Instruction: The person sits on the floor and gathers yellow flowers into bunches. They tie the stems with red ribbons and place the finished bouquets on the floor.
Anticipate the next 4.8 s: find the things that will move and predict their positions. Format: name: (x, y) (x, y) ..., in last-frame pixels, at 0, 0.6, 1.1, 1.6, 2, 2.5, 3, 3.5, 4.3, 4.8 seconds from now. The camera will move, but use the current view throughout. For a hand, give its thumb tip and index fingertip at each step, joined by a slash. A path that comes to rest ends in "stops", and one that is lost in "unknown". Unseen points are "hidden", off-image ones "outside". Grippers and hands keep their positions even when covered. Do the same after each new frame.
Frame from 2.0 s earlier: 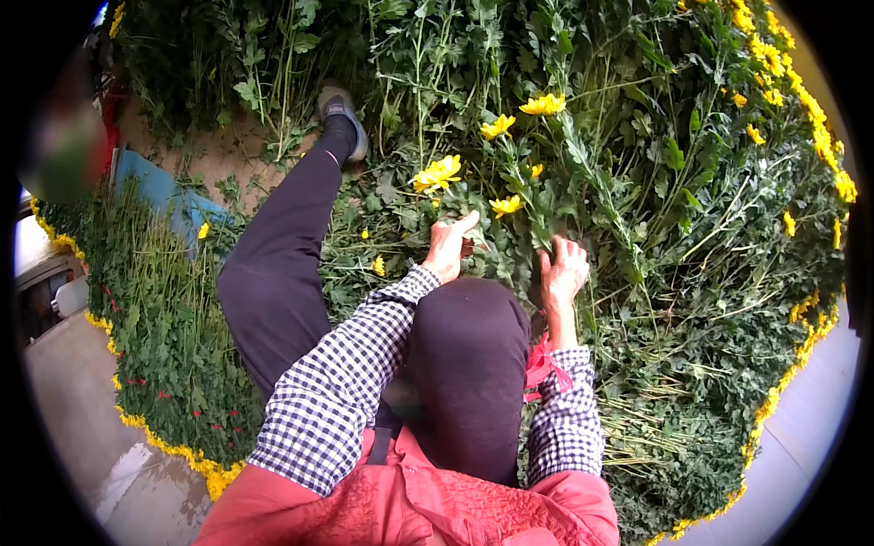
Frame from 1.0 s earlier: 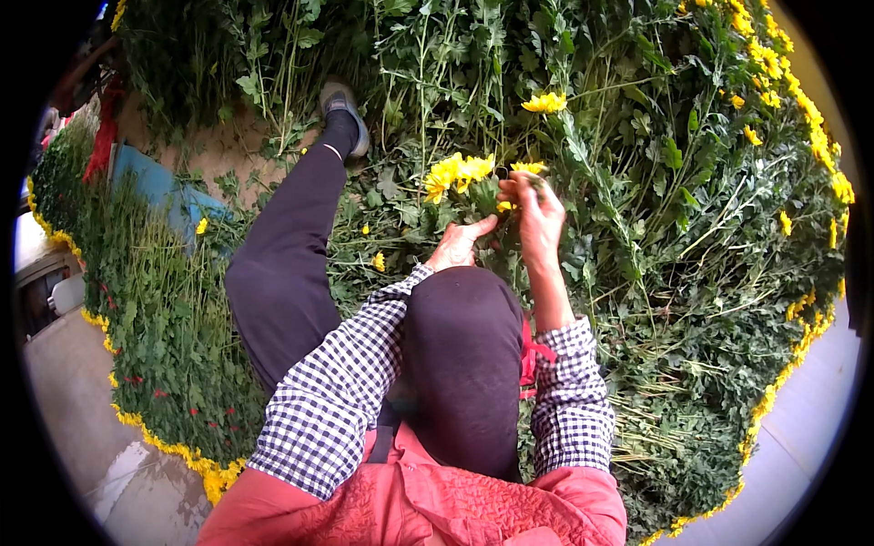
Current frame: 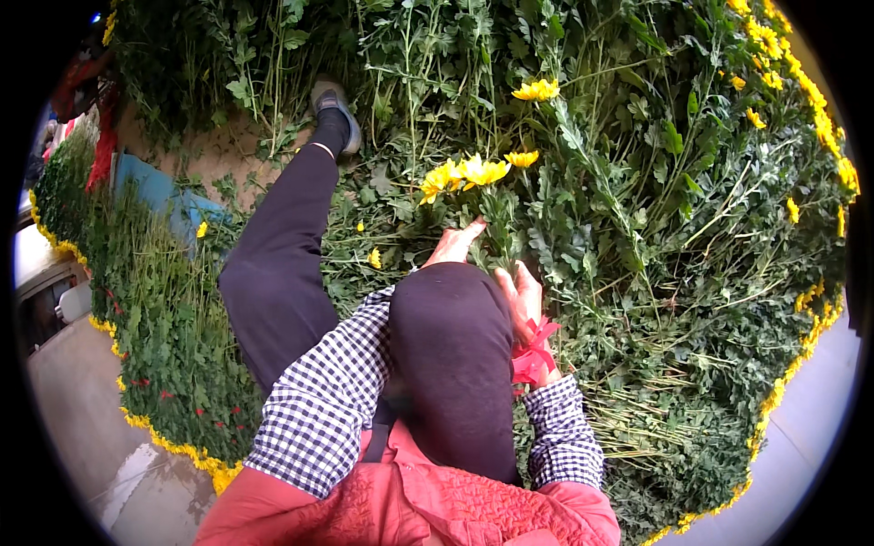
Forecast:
yellow flower bouquet: (462, 202) (452, 195) (452, 197) (447, 198) (454, 201) (454, 201) (472, 198) (491, 207) (490, 204) (496, 202)
yellow flower stem: (538, 225) (541, 217) (532, 223) (532, 223) (524, 221) (527, 219) (510, 223) hidden hidden hidden
yellow flower stem: (583, 169) (583, 169) (602, 163) (585, 205) stops
left hand: (483, 218)/(488, 230) (475, 216)/(477, 214) (472, 216)/(485, 216) (475, 231)/(484, 222) (480, 225)/(486, 222) (481, 220)/(488, 219) (489, 223)/(492, 221) (514, 242)/(523, 228) (515, 221)/(507, 200) (490, 200)/(499, 210)
right hand: (501, 269)/(503, 263) (547, 256)/(553, 243) (621, 210)/(626, 196) (546, 265)/(556, 246) (527, 268)/(543, 246) (535, 276)/(551, 250) (523, 297)/(522, 262) (535, 234)/(536, 220) (503, 298)/(522, 281) (526, 286)/(528, 276)

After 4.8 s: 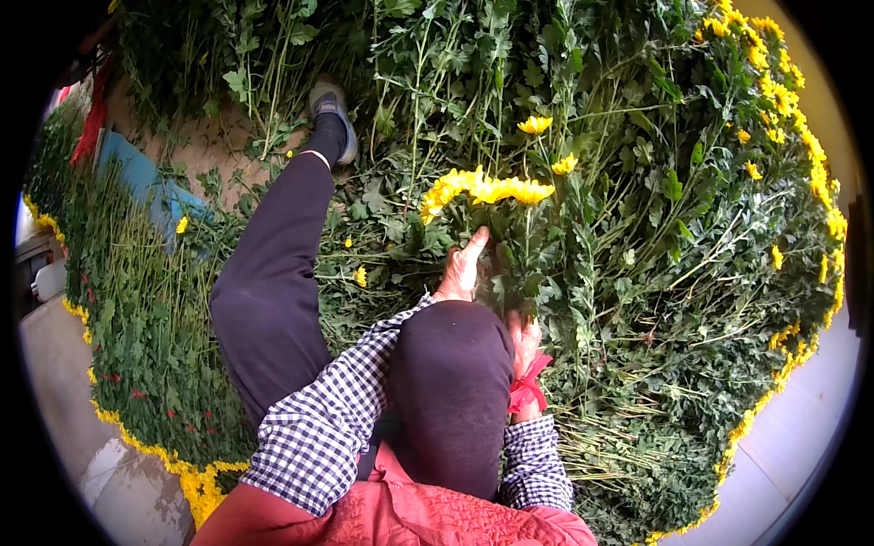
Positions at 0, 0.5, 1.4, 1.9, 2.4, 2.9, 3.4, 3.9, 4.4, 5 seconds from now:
yellow flower bouquet: (489, 229) (483, 225) (466, 211) (486, 209) (489, 211) (484, 211) (423, 207) (437, 198) (459, 196) (421, 192)
yellow flower stem: (580, 240) (580, 240) (580, 240) (580, 240) (580, 240) (580, 240) (587, 196) (558, 206) (499, 238) hidden
left hand: (486, 230)/(492, 238) (492, 234)/(496, 245) (470, 239)/(473, 246) (515, 268)/(523, 264) (520, 281)/(518, 254) (512, 279)/(514, 271) (456, 247)/(464, 244) (465, 241)/(476, 242) (468, 247)/(477, 247) (459, 227)/(458, 219)
right hand: (511, 314)/(513, 304) (508, 303)/(501, 307) (485, 312)/(480, 315) (481, 315)/(481, 313) (512, 199)/(511, 182) (526, 186)/(525, 173) (589, 233)/(595, 220) (560, 243)/(564, 233) (506, 297)/(493, 309) (454, 286)/(468, 290)

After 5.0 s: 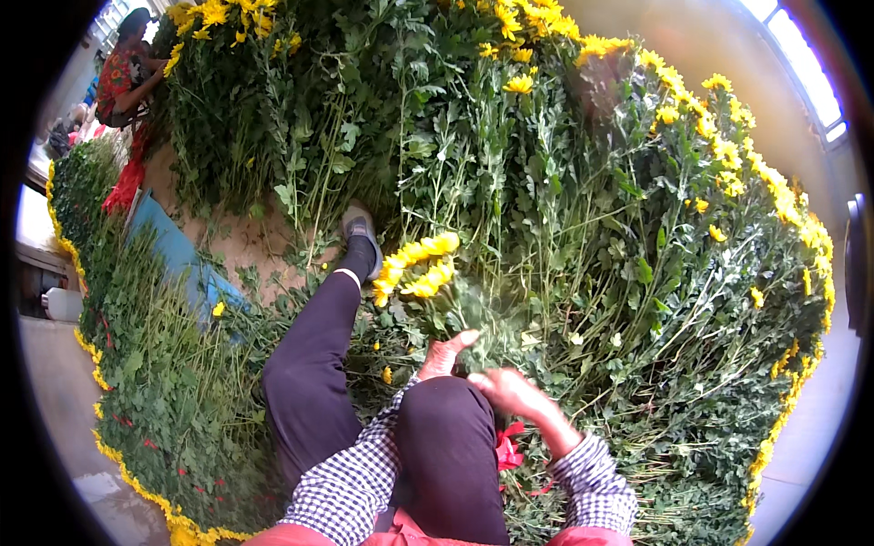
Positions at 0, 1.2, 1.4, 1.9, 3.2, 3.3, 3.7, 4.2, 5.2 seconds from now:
yellow flower bouquet: (444, 303) (414, 303) (411, 301) (425, 301) (422, 301) (425, 303) (421, 301) (426, 299) (442, 296)
handful of loose yellow flowers: (535, 150) (552, 119) (587, 119) (655, 262) (548, 295) (548, 295) (561, 300) (549, 307) (551, 304)
left hand: (474, 329)/(473, 324) (447, 327)/(444, 319) (446, 327)/(445, 321) (456, 325)/(456, 319) (456, 326)/(454, 320) (456, 327)/(452, 320) (454, 324)/(454, 325) (458, 325)/(459, 321) (468, 329)/(476, 325)
right hand: (470, 378)/(482, 383) (561, 191)/(579, 165) (607, 198)/(625, 168) (658, 408)/(698, 366) (533, 341)/(551, 318) (533, 335)/(543, 318) (570, 342)/(573, 329) (551, 371)/(544, 372) (505, 381)/(508, 364)

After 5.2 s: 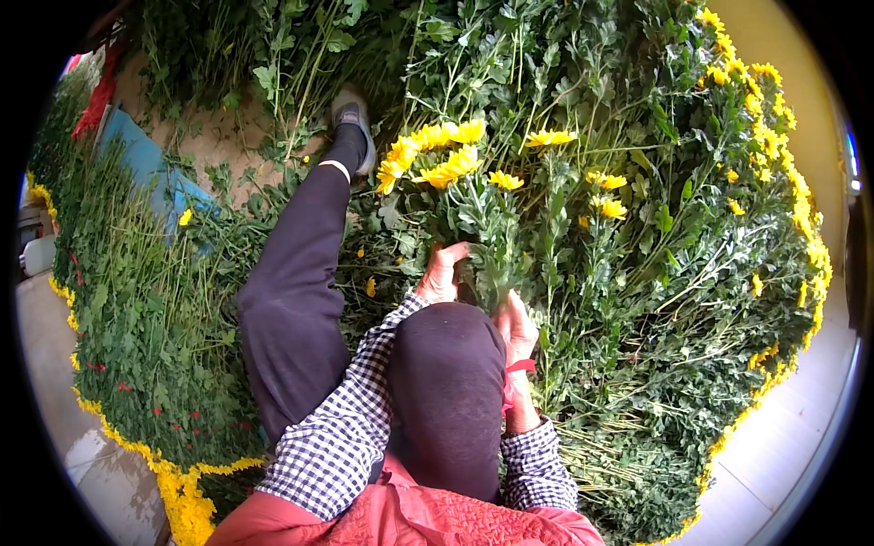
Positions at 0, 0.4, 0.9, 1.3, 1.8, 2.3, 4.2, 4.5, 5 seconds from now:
yellow flower bouquet: (444, 202) (442, 201) (446, 213) (459, 215) (473, 216) (479, 223) (451, 217) (457, 219) (446, 216)
handful of loose yellow flowers: (567, 225) (567, 225) (567, 225) (590, 245) hidden hidden hidden hidden hidden
left hand: (471, 244)/(480, 240) (484, 250)/(480, 230) (481, 253)/(485, 246) (483, 256)/(498, 254) (481, 269)/(493, 262) (482, 271)/(495, 261) (476, 256)/(488, 257) (477, 256)/(488, 260) (472, 256)/(482, 255)
right hand: (502, 307)/(507, 289) (480, 292)/(510, 260) (575, 266)/(604, 260) (577, 302)/(573, 312) (530, 250)/(534, 237) (545, 252)/(552, 244) (601, 327)/(605, 326) (652, 313)/(658, 309) (573, 284)/(584, 271)

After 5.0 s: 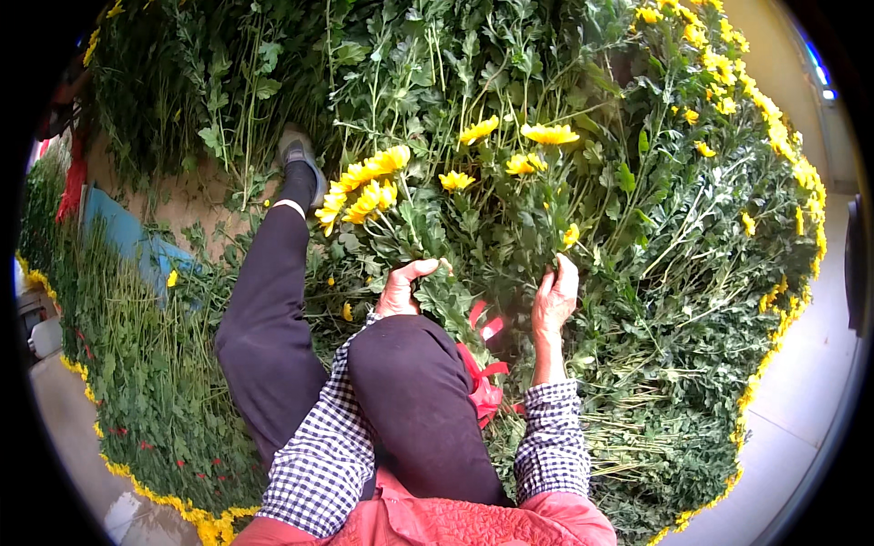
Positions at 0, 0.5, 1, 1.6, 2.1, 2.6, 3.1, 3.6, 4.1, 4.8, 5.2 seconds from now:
yellow flower bouquet: (396, 229) (399, 230) (400, 228) (399, 226) (420, 224) (419, 221) (397, 232) (405, 232) (412, 227) (327, 203) (294, 291)
left hand: (429, 263)/(441, 260) (433, 262)/(444, 260) (434, 262)/(444, 261) (449, 258)/(464, 252) (431, 251)/(441, 245) (438, 271)/(446, 262) (426, 272)/(446, 271) (430, 292)/(444, 279) (443, 273)/(460, 270) (187, 93)/(238, 52) (73, 234)/(120, 143)
right hand: (550, 270)/(558, 253) (565, 254)/(570, 246) (571, 283)/(568, 280) (562, 282)/(573, 276) (466, 304)/(466, 294) (451, 309)/(461, 305) (506, 271)/(514, 265) (482, 291)/(488, 272) (464, 295)/(459, 272) (535, 297)/(533, 294) (572, 329)/(538, 312)

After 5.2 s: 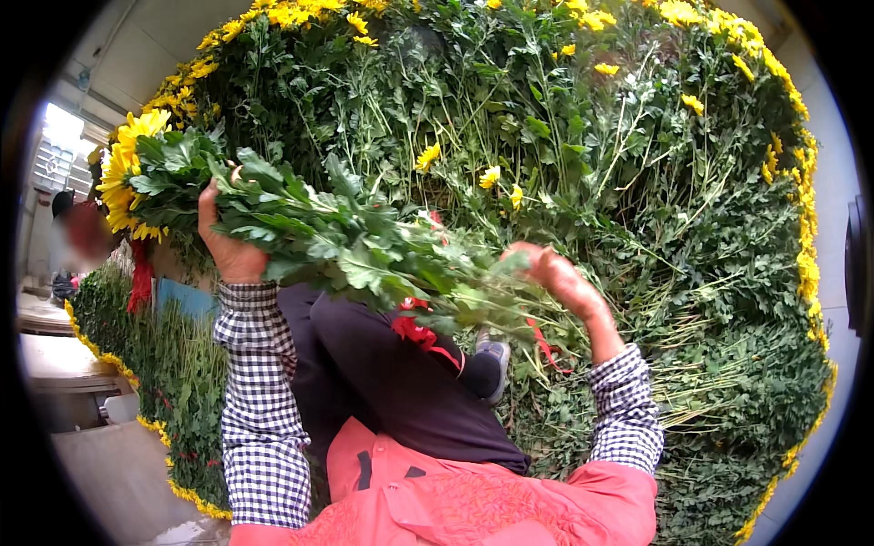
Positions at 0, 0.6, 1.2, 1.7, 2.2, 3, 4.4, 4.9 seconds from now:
yellow flower bouquet: (294, 221) (130, 158) (144, 183) (168, 229) (124, 265) (322, 348) (298, 309) (287, 310)
red ribbon strip: (545, 349) (545, 349) (545, 349) (545, 349) (545, 349) (545, 349) (545, 349) (559, 308)
right hand: (534, 251)/(517, 258) (485, 334)/(488, 313) (503, 271)/(513, 260) (486, 150)/(466, 169) (593, 224)/(616, 222) (323, 401)/(311, 365) (515, 475)/(465, 489) (555, 311)/(560, 309)

